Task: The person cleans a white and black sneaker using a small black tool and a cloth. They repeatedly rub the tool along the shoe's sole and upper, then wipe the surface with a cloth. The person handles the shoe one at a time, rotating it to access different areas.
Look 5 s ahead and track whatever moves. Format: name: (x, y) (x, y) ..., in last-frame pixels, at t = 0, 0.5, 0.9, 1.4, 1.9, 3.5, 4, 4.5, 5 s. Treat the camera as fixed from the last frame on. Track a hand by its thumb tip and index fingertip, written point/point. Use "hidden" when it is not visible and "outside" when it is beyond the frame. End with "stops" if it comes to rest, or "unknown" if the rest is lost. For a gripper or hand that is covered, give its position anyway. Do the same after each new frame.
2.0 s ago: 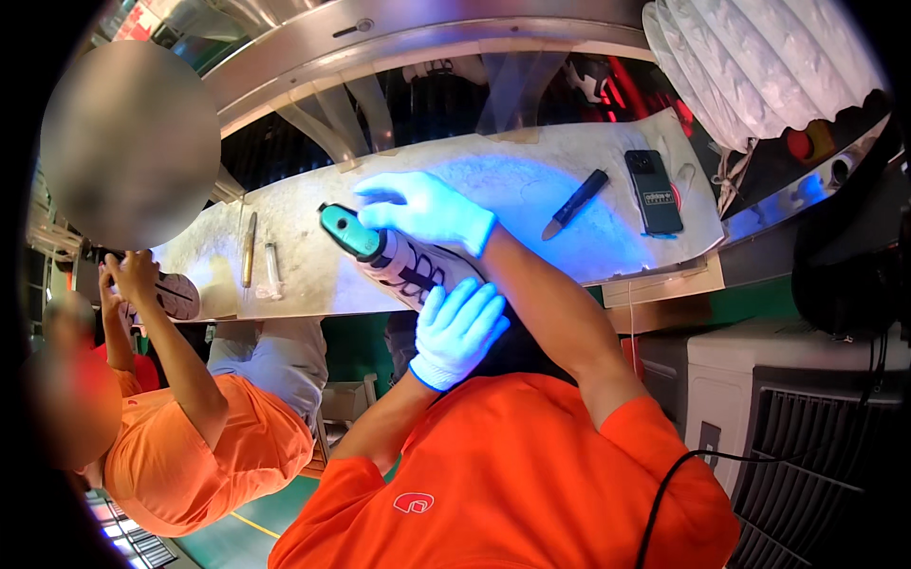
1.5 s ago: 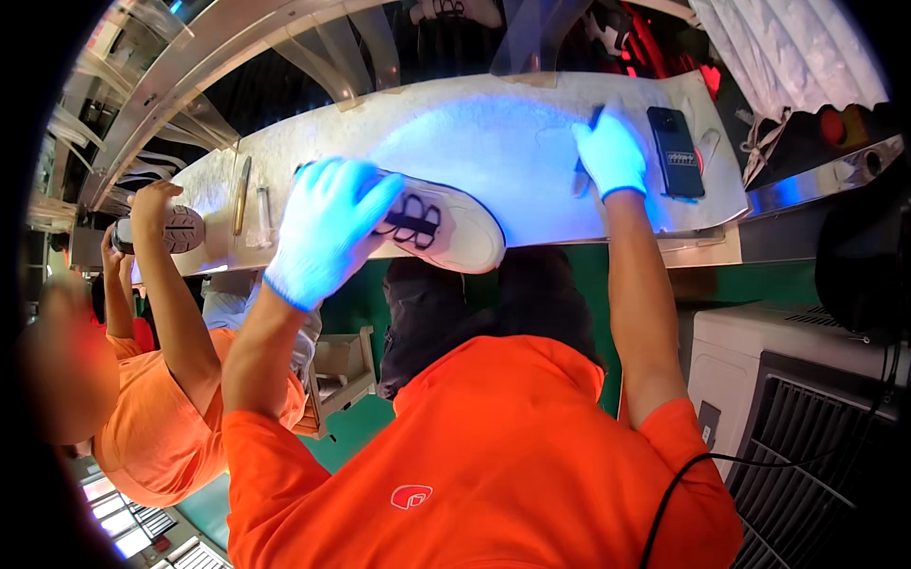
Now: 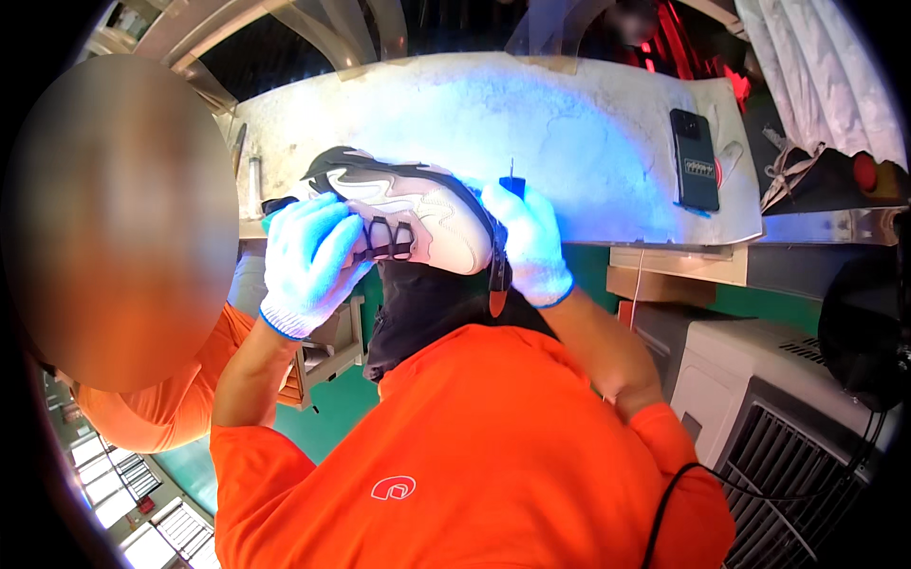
white and black sneaker: (391, 213) (396, 214) (394, 211) (394, 206) (390, 215) (386, 183) (328, 250) (336, 246) (328, 243)
black scraper tool: (505, 245) (508, 240) (506, 226) (507, 212) (499, 221) (506, 245) (434, 290) (422, 288) (401, 284)
left hand: (360, 257)/(357, 222) (365, 259)/(364, 222) (361, 254)/(360, 222) (372, 248)/(368, 218) (370, 256)/(366, 231) (463, 246)/(466, 184) (430, 294)/(385, 267) (428, 298)/(407, 271) (424, 300)/(396, 271)
right hand: (487, 189)/(468, 186) (479, 191)/(461, 185) (477, 181)/(459, 173) (462, 177)/(450, 167) (453, 185)/(443, 172) (552, 161)/(502, 212) (421, 239)/(421, 287) (376, 265)/(365, 242) (351, 267)/(343, 234)

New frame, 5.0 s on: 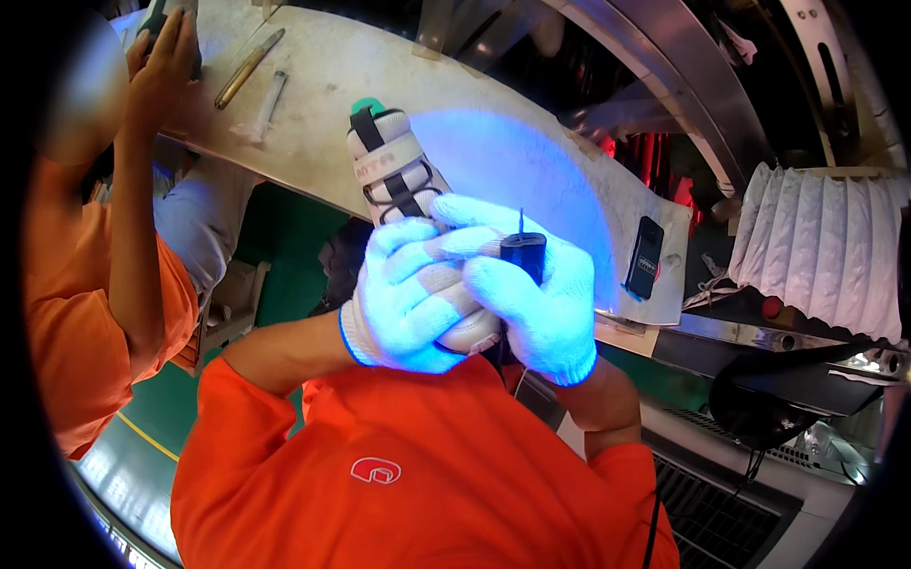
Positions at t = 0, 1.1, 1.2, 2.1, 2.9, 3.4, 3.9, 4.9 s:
white and black sneaker: (420, 220) (441, 169) (454, 180) (443, 238) (477, 258) (478, 269) (452, 271) (524, 155)
black scraper tool: (518, 292) (647, 213) (604, 214) (521, 236) (593, 278) (562, 282) (530, 263) hidden
left hand: (484, 305)/(494, 276) (446, 240)/(444, 139) (433, 242)/(431, 142) (422, 330)/(436, 262) (464, 362)/(477, 306) (462, 373)/(471, 318) (436, 360)/(441, 307) (469, 52)/(500, 39)
right hand: (475, 261)/(450, 222) (737, 149)/(679, 123) (710, 155)/(658, 138) (610, 151)/(583, 149) (637, 202)/(615, 236) (615, 195)/(597, 247) (580, 170)/(567, 221) (542, 241)/(547, 202)

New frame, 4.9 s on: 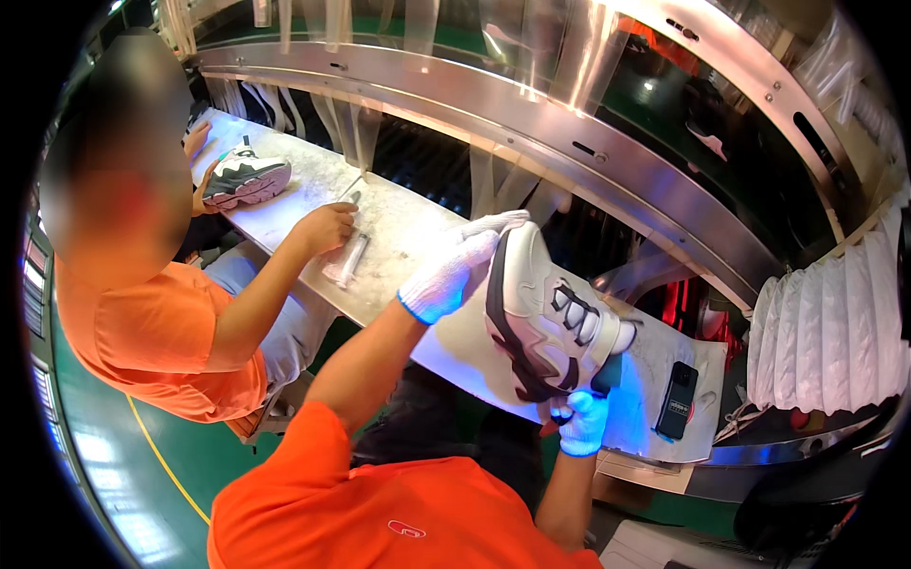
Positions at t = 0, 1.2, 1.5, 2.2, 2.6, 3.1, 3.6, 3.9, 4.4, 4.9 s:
white and black sneaker: (548, 320) (530, 345) (512, 368) (517, 377) (503, 326) (517, 300) (519, 288) (518, 288) (526, 295) (525, 332)
black scraper tool: hidden hidden hidden hidden (599, 410) (573, 358) (569, 380) (567, 370) (598, 377) (603, 387)
left hand: (491, 243)/(523, 225) (491, 290)/(517, 261) (507, 353)/(513, 264) (509, 348)/(522, 293) (470, 279)/(464, 238) (462, 313)/(449, 265) (486, 306)/(487, 253) (484, 305)/(484, 252) (485, 318)/(487, 262) (491, 343)/(478, 277)
right hand: (570, 392)/(578, 358) (532, 427)/(566, 389) (541, 424)/(545, 396) (553, 411)/(535, 386) (574, 400)/(596, 367) (567, 321)/(558, 324) (565, 362)/(564, 358) (559, 356)/(558, 351) (584, 369)/(600, 360) (569, 356)/(559, 329)

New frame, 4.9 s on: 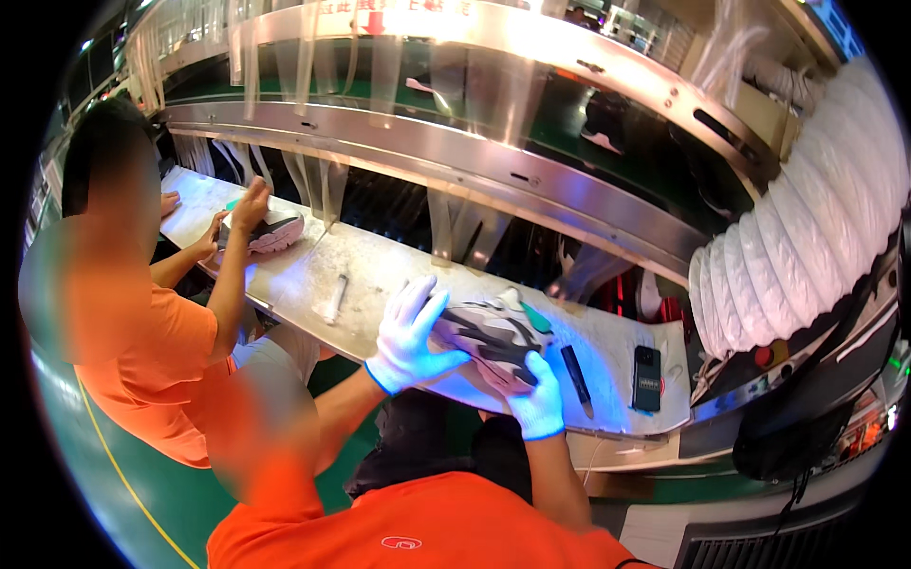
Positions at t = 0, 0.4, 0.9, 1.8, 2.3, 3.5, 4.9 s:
white and black sneaker: (492, 336) (682, 67) (574, 6) hidden hidden hidden hidden
white sneaker upper on green last: hidden hidden hidden (531, 276) (463, 340) (432, 364) (521, 367)
black and pink shoe sole: hidden hidden hidden (581, 131) hidden (519, 372) (538, 424)
left hand: (465, 351)/(446, 293) (453, 360)/(443, 331) (447, 361)/(435, 335) (515, 238)/(513, 234) (420, 391)/(412, 352) (440, 428)/(454, 415) (510, 410)/(515, 402)
right hand: (536, 354)/(523, 335) (679, 110)/(711, 114) (592, 73)/(600, 54) (583, 129)/(591, 137) (586, 136)/(587, 136) (565, 407)/(577, 385) (565, 420)/(567, 393)

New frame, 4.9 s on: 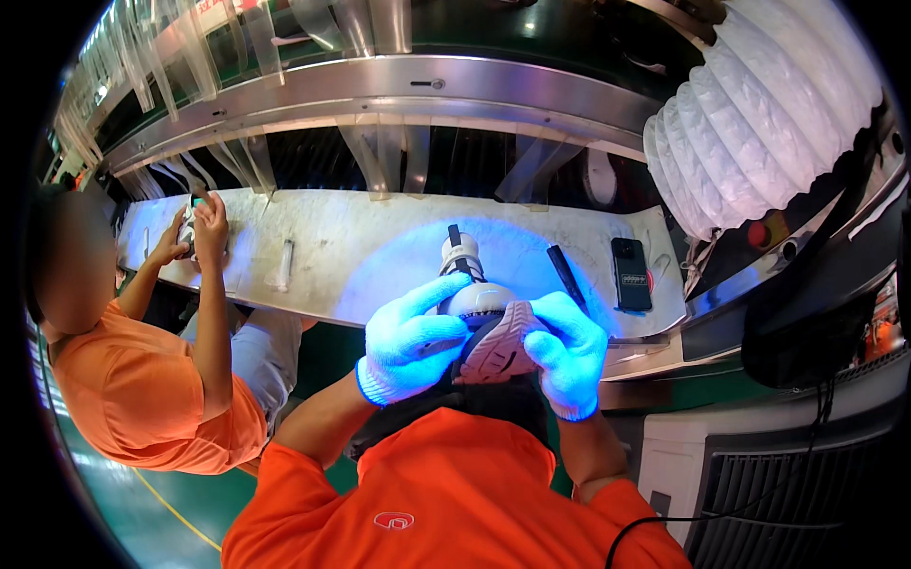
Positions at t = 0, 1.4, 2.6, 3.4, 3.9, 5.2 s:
white sneaker upper on green last: (467, 284) (457, 322) (463, 315) stops
black and pink shoe sole: (498, 346) (472, 387) (471, 383) (468, 389) (467, 396) (451, 383)
left hand: (463, 335)/(461, 325) (466, 397)/(435, 391) (467, 392)/(436, 389) (447, 392)/(462, 332) (446, 383)/(462, 345) (436, 395)/(446, 335)
right hand: (522, 337)/(520, 306) (467, 397)/(490, 379) (467, 387)/(490, 376) (450, 387)/(503, 319) (448, 391)/(494, 327) (439, 385)/(479, 331)

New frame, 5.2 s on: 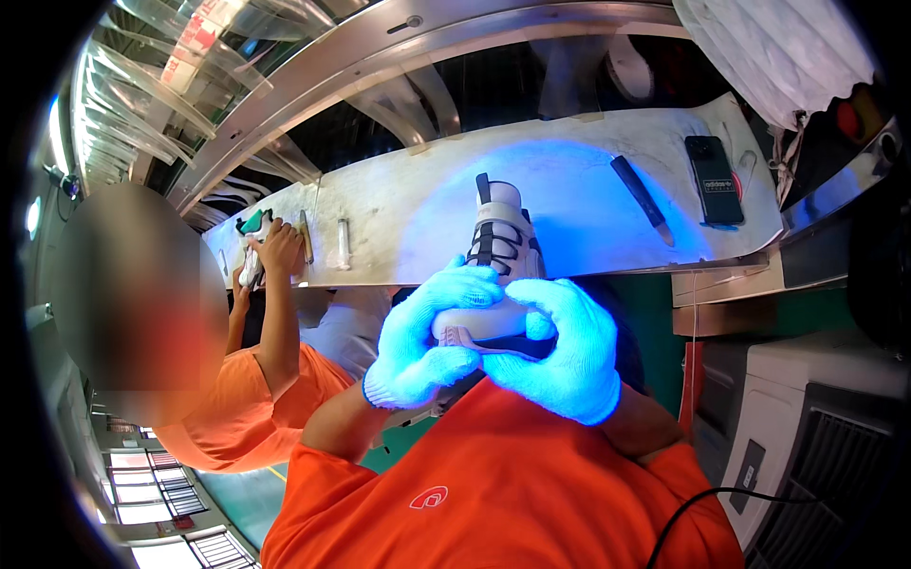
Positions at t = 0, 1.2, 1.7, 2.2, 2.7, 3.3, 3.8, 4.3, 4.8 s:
white sneaker upper on green last: (495, 267) (502, 238) (488, 241) (482, 251) (480, 243) (473, 225) (489, 224) (483, 228) (476, 227)
black and pink shoe sole: (498, 346) (493, 315) (476, 312) (479, 313) (477, 307) (457, 273) (479, 279) (471, 282) (465, 281)
left hand: (471, 367)/(483, 293) (473, 342)/(466, 272) (462, 333)/(451, 266) (444, 313)/(430, 265) (436, 306)/(424, 258) (449, 296)/(427, 236) (471, 295)/(440, 232) (454, 308)/(432, 236) (448, 304)/(427, 236)
right hand: (482, 351)/(512, 288) (462, 329)/(496, 255) (444, 321)/(475, 257) (467, 335)/(513, 281) (466, 327)/(493, 268) (444, 296)/(466, 228) (469, 312)/(503, 255) (472, 306)/(499, 249) (462, 307)/(493, 245)

